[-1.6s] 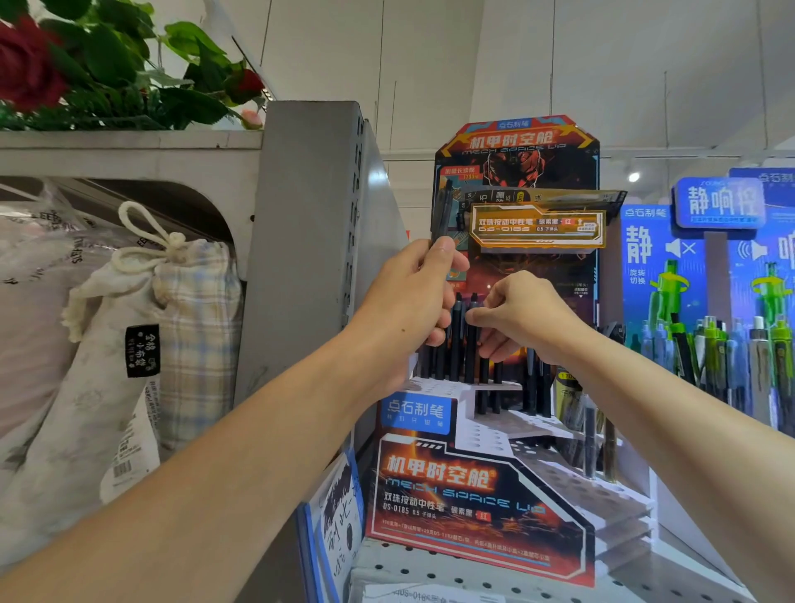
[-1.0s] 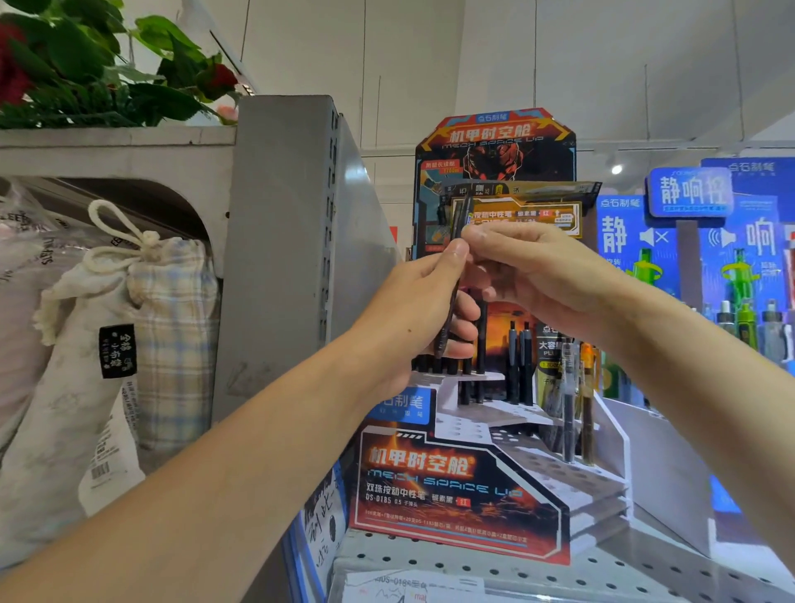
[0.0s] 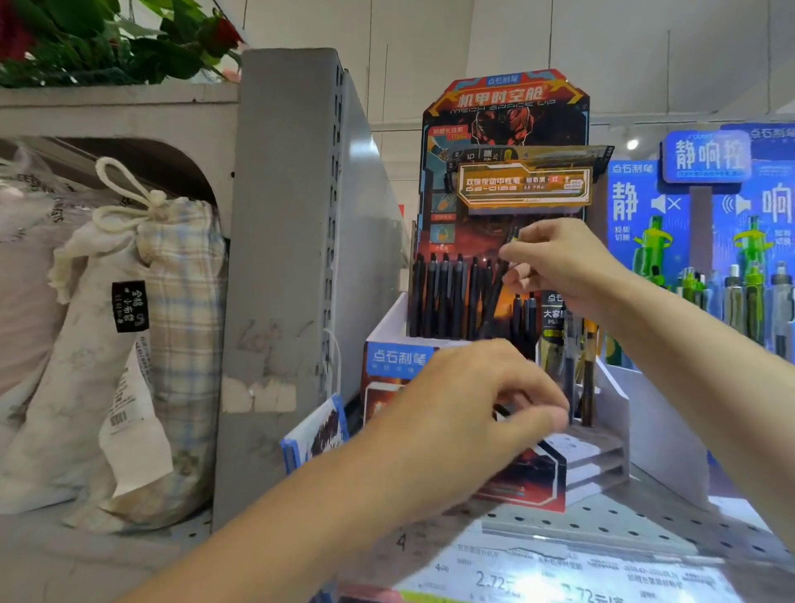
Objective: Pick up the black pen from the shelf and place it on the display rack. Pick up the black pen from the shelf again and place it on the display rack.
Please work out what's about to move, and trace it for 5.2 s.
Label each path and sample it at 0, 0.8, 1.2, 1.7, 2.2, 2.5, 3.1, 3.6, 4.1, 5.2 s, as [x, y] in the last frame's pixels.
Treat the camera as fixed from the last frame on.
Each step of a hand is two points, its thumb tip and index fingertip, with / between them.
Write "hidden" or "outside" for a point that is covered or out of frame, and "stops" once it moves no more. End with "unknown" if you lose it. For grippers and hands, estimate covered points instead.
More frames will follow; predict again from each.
black pen: [499, 281] [481, 289] [479, 300] [472, 306] [489, 305] [489, 305] hidden hidden hidden hidden
left hand: [568, 401]/[574, 408] [594, 542]/[587, 520] [590, 534]/[584, 525] [592, 538]/[584, 527] [610, 473]/[601, 489] outside unknown
right hand: [501, 252]/[504, 252] [472, 255]/[497, 254] [467, 272]/[480, 260] [473, 294]/[483, 302] [500, 286]/[510, 298] [691, 249]/[692, 262] unknown

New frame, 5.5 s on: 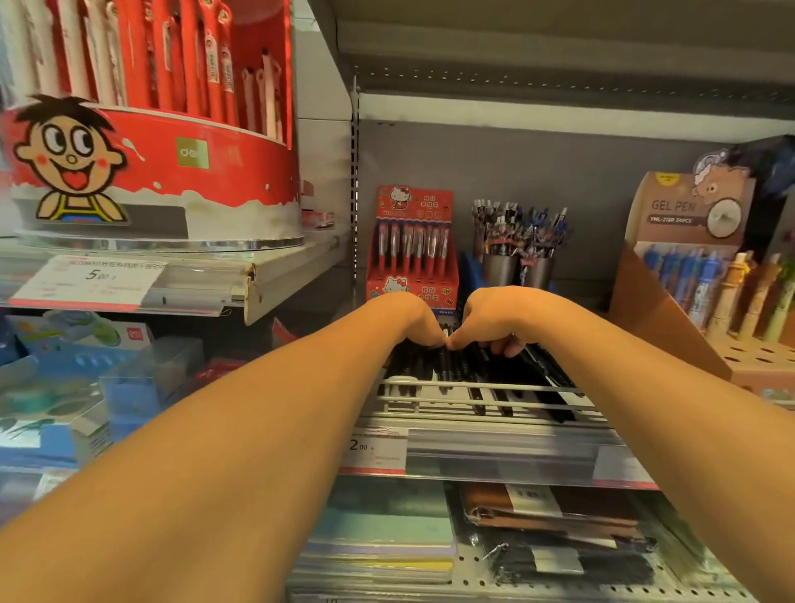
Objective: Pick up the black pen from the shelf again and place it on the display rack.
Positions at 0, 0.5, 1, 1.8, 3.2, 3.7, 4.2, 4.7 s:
bunch of black pens: [416, 364] [413, 356] [393, 307] [383, 269] hidden outside outside outside
black pen: hidden hidden hidden [426, 327] hidden outside outside outside
left hand: [444, 339]/[417, 338] [418, 337]/[416, 338] [415, 276]/[412, 281] [403, 244]/[400, 247] unknown
right hand: [447, 344]/[467, 335] [446, 337]/[465, 331] [414, 332]/[447, 341] [428, 342]/[440, 342] unknown

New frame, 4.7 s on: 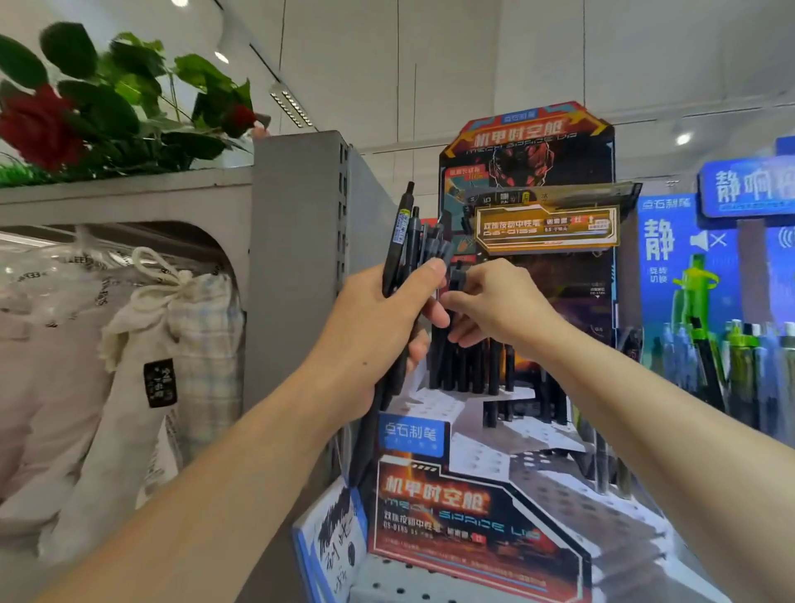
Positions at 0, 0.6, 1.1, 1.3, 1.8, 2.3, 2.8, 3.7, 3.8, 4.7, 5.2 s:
bunch of black pens: [407, 292] [402, 291] [402, 281] [401, 282] [396, 285] [398, 280] [401, 278] [402, 285] [403, 287] [394, 303] [392, 309]
black pen: [443, 323] [439, 331] [441, 330] [438, 333] [439, 333] [440, 333] [434, 351] stops
black pen: hidden hidden hidden hidden hidden hidden hidden hidden hidden [473, 312] [448, 343]
left hand: [433, 258]/[441, 282] [430, 273]/[435, 288] [435, 259]/[441, 276] [435, 256]/[441, 277] [427, 266]/[429, 285] [436, 251]/[443, 269] [441, 250]/[449, 280] [436, 255]/[445, 280] [436, 255]/[449, 280] [421, 280]/[432, 294] [418, 285]/[430, 289]
right hand: [444, 296]/[452, 305] [437, 298]/[446, 306] [441, 297]/[449, 304] [437, 297]/[445, 305] [438, 300]/[446, 305] [441, 297]/[446, 305] [428, 327]/[436, 330] [427, 322]/[438, 333] [440, 273]/[437, 292] [481, 275]/[476, 280] [450, 309]/[451, 315]

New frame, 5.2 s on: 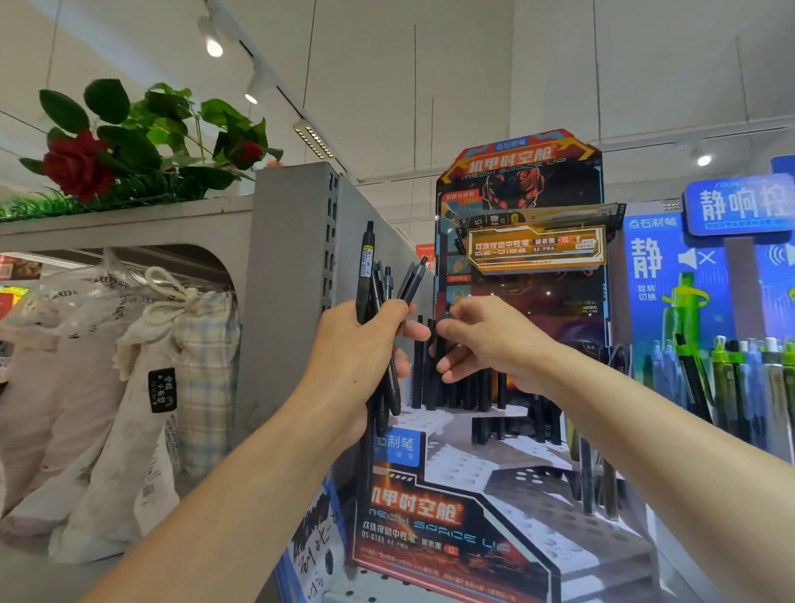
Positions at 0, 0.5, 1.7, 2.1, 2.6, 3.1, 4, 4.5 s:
bunch of black pens: [376, 323] [373, 316] [351, 254] [377, 263] [388, 275] [386, 285] stops
black pen: hidden hidden [465, 329] [462, 340] [452, 349] [454, 367] stops
left hand: [400, 301]/[413, 305] [400, 291]/[412, 299] [376, 246]/[395, 253] [398, 259]/[416, 273] [407, 272]/[420, 278] [406, 278]/[423, 290] [408, 280]/[418, 290] [411, 277]/[424, 287]
right hand: [439, 326]/[440, 331] [434, 338]/[446, 346] [478, 277]/[467, 280] [467, 299]/[456, 299] [454, 305]/[445, 307] [453, 345]/[454, 345] [431, 364]/[446, 342] [446, 285]/[449, 283]

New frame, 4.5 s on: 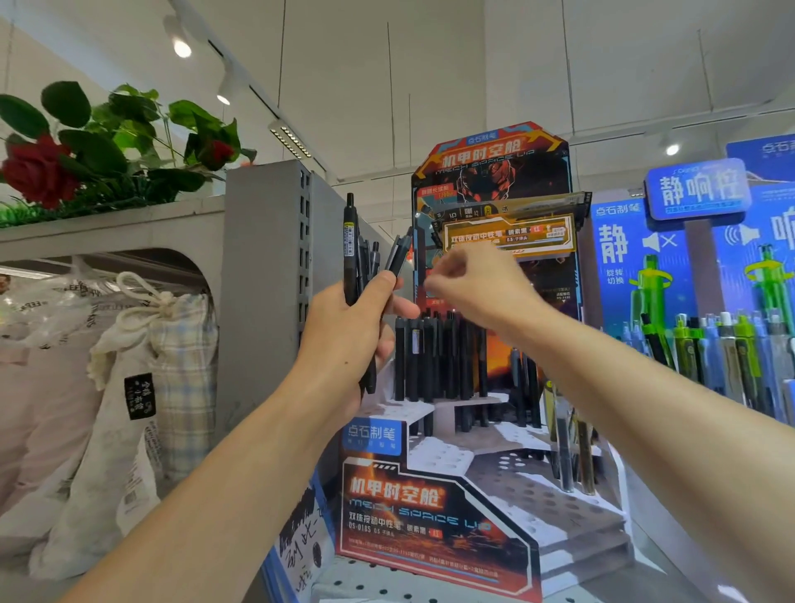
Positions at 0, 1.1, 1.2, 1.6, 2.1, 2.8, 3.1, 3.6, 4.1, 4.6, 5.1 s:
bunch of black pens: [363, 280] [350, 267] [350, 271] [353, 284] [341, 288] [348, 266] [356, 272] [361, 278] hidden hidden hidden
black pen: hidden [406, 340] [407, 340] [396, 357] stops
black pen: hidden hidden hidden hidden hidden [439, 318] [415, 352] [411, 359] stops
black pen: hidden hidden hidden hidden hidden hidden [371, 259] [380, 265] [401, 279] [439, 338] [428, 356]
left hand: [384, 271]/[399, 280] [361, 270]/[382, 288] [362, 271]/[382, 291] [361, 275]/[385, 299] [349, 276]/[360, 286] [362, 259]/[384, 273] [371, 274]/[394, 273] [367, 282]/[391, 284] [385, 286]/[403, 294] [350, 277]/[379, 298] [375, 296]/[388, 287]
right hand: [421, 278]/[425, 276] [409, 306]/[410, 305] [408, 310]/[408, 309] [387, 338]/[403, 340] [381, 331]/[400, 350] [447, 291]/[452, 292] [419, 310]/[431, 318] [404, 328]/[425, 351] [405, 253]/[396, 269] [440, 309]/[446, 318] [424, 343]/[436, 346]

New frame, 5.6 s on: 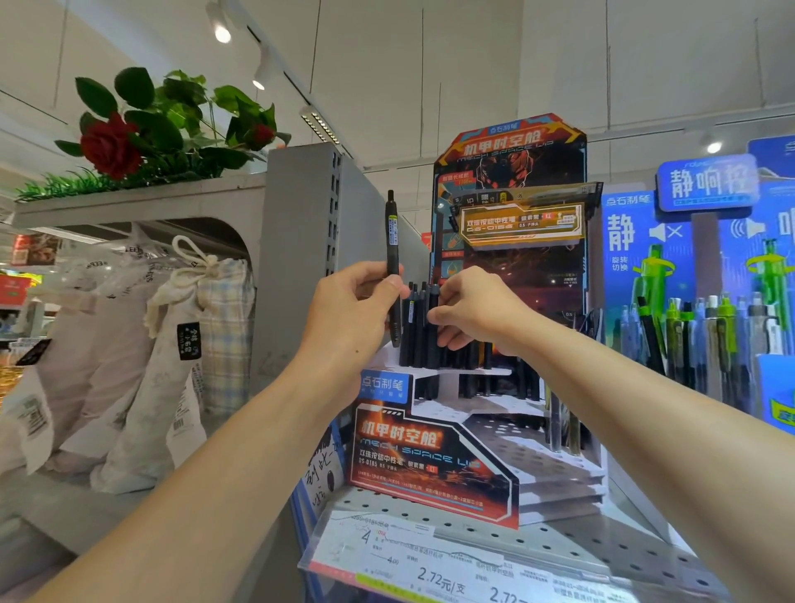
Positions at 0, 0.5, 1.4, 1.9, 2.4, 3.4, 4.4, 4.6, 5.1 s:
black pen: [394, 267] [414, 279] [400, 289] [401, 288] [400, 283] [409, 308] [403, 318] [402, 317] [388, 331]
left hand: [396, 272]/[408, 264] [412, 282]/[427, 274] [401, 292]/[410, 282] [402, 291]/[411, 280] [400, 282]/[412, 275] [444, 494]/[452, 490] [450, 527]/[459, 511] [448, 524]/[458, 510] [469, 504]/[474, 495]
right hand: [432, 314]/[438, 307] [435, 314]/[444, 319] [436, 315]/[446, 324] [433, 316]/[443, 326] [422, 289]/[439, 307] [404, 297]/[420, 302] [394, 306]/[418, 327] [394, 304]/[418, 324] [416, 337]/[442, 349]

